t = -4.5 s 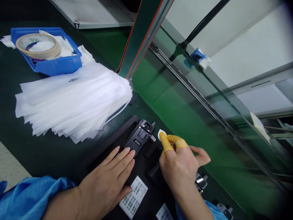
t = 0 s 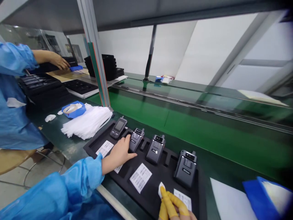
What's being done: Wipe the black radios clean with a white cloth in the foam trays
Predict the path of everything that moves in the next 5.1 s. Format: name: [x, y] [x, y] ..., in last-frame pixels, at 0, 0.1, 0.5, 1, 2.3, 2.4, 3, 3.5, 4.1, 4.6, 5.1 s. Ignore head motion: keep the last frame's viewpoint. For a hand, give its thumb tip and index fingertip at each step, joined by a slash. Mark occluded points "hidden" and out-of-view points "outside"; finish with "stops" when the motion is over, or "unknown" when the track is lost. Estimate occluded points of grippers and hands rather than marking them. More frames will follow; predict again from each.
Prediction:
small white wiping cloth: hidden hidden [159, 188] [159, 184] outside outside outside outside outside outside outside
black handheld radio: [136, 139] [131, 138] [138, 134] [135, 135] [135, 134] [135, 134] [135, 134] [135, 134] [134, 133] [138, 131] [138, 131]
black handheld radio: [156, 149] [156, 149] [156, 149] [156, 149] [159, 143] stops
black handheld radio: [186, 168] [186, 168] [186, 168] [186, 168] [184, 162] [185, 163] [182, 158] [183, 160] [181, 161] [186, 159] [186, 159]
left hand: [135, 156]/[129, 138] [134, 150]/[129, 136] [131, 136]/[135, 141] [126, 141]/[133, 145] [154, 144]/[158, 147] [150, 145]/[156, 146] [146, 145]/[154, 145] [146, 147]/[153, 155] [137, 154]/[137, 142] [136, 138]/[132, 129] [153, 173]/[156, 164]

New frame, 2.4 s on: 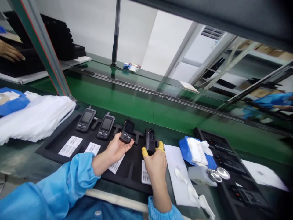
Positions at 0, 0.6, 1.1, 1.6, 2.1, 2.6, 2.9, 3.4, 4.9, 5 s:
small white wiping cloth: [193, 194] [193, 194] [193, 194] [193, 194] [194, 190] [196, 187] [236, 192] [208, 161] [154, 132] [152, 138]
left hand: [122, 133]/[127, 133] [119, 134]/[126, 132] [119, 136]/[126, 141] [110, 145]/[109, 133] [108, 129]/[103, 121] [127, 157]/[129, 148] [140, 161]/[140, 157] [146, 172]/[147, 161] [149, 173]/[148, 158] [149, 173]/[148, 158]
right hand: [146, 147]/[157, 143] [155, 145]/[151, 144] [151, 149]/[155, 145] [151, 159]/[155, 149] [179, 166]/[178, 160] [201, 196]/[198, 191] [239, 198]/[234, 186] [216, 175]/[209, 166] [157, 139]/[153, 139] [157, 146]/[153, 147]

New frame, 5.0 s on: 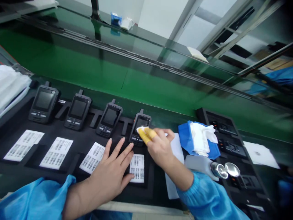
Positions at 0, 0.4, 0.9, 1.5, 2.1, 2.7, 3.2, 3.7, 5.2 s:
small white wiping cloth: [141, 130] [142, 119] [146, 120] [128, 124] [105, 132] [106, 113] [111, 110] [110, 125] [83, 109]
left hand: [135, 175]/[135, 154] [136, 175]/[135, 154] [135, 174]/[135, 155] [110, 167]/[111, 154] [100, 162]/[101, 147] [100, 163]/[102, 147] [100, 161]/[102, 147] [100, 160]/[103, 147] [69, 155]/[71, 143]
right hand: [147, 139]/[142, 140] [147, 129]/[142, 129] [150, 130]/[143, 128] [138, 131]/[130, 132] [110, 135]/[109, 137] [112, 124]/[109, 126] [119, 118]/[115, 121] [116, 131]/[113, 134] [87, 118]/[85, 120]

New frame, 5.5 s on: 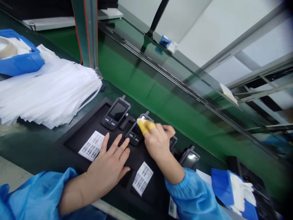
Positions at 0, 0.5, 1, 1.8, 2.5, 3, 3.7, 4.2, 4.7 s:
small white wiping cloth: [140, 122] [143, 116] [136, 130] [135, 137] [136, 141] [123, 106] [114, 104] [125, 108] [121, 108]
left hand: [131, 165]/[131, 150] [130, 166]/[130, 151] [131, 164]/[130, 151] [131, 164]/[130, 151] [128, 167]/[126, 158] [109, 151]/[108, 141] [110, 151]/[108, 138] stops
right hand: [146, 132]/[142, 133] [150, 127]/[146, 131] [143, 137]/[139, 136] [139, 145]/[134, 142] [146, 150]/[135, 143] [129, 117]/[122, 116] [117, 115]/[115, 118] [131, 115]/[127, 119] [126, 117]/[121, 114]

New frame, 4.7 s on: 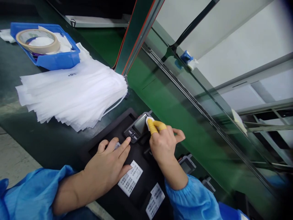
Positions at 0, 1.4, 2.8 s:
small white wiping cloth: [149, 121] [131, 136] outside
left hand: [130, 163]/[130, 148] [118, 157]/[120, 162] [128, 151]/[120, 153]
right hand: [154, 133]/[147, 127] [137, 149]/[130, 142] outside

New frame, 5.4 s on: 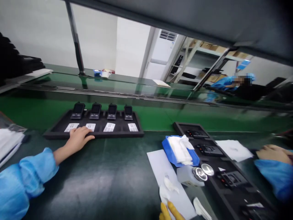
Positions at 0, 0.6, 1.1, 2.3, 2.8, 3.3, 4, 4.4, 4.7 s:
black handheld radio: [78, 111] [99, 96] [107, 103] stops
black handheld radio: [95, 111] [111, 97] [120, 103] stops
black handheld radio: [112, 112] [123, 98] [134, 101] stops
black handheld radio: [128, 113] [136, 99] [146, 105] stops
black foam tray with barcode labels: [98, 125] [113, 105] [125, 114] stops
black foam tray of face-down radios: [220, 165] [220, 165] [220, 165] outside [246, 192] [100, 183] [68, 190] [94, 172] [100, 169]
left hand: [94, 135]/[92, 133] [113, 112]/[109, 111] [147, 137]/[139, 125] unknown

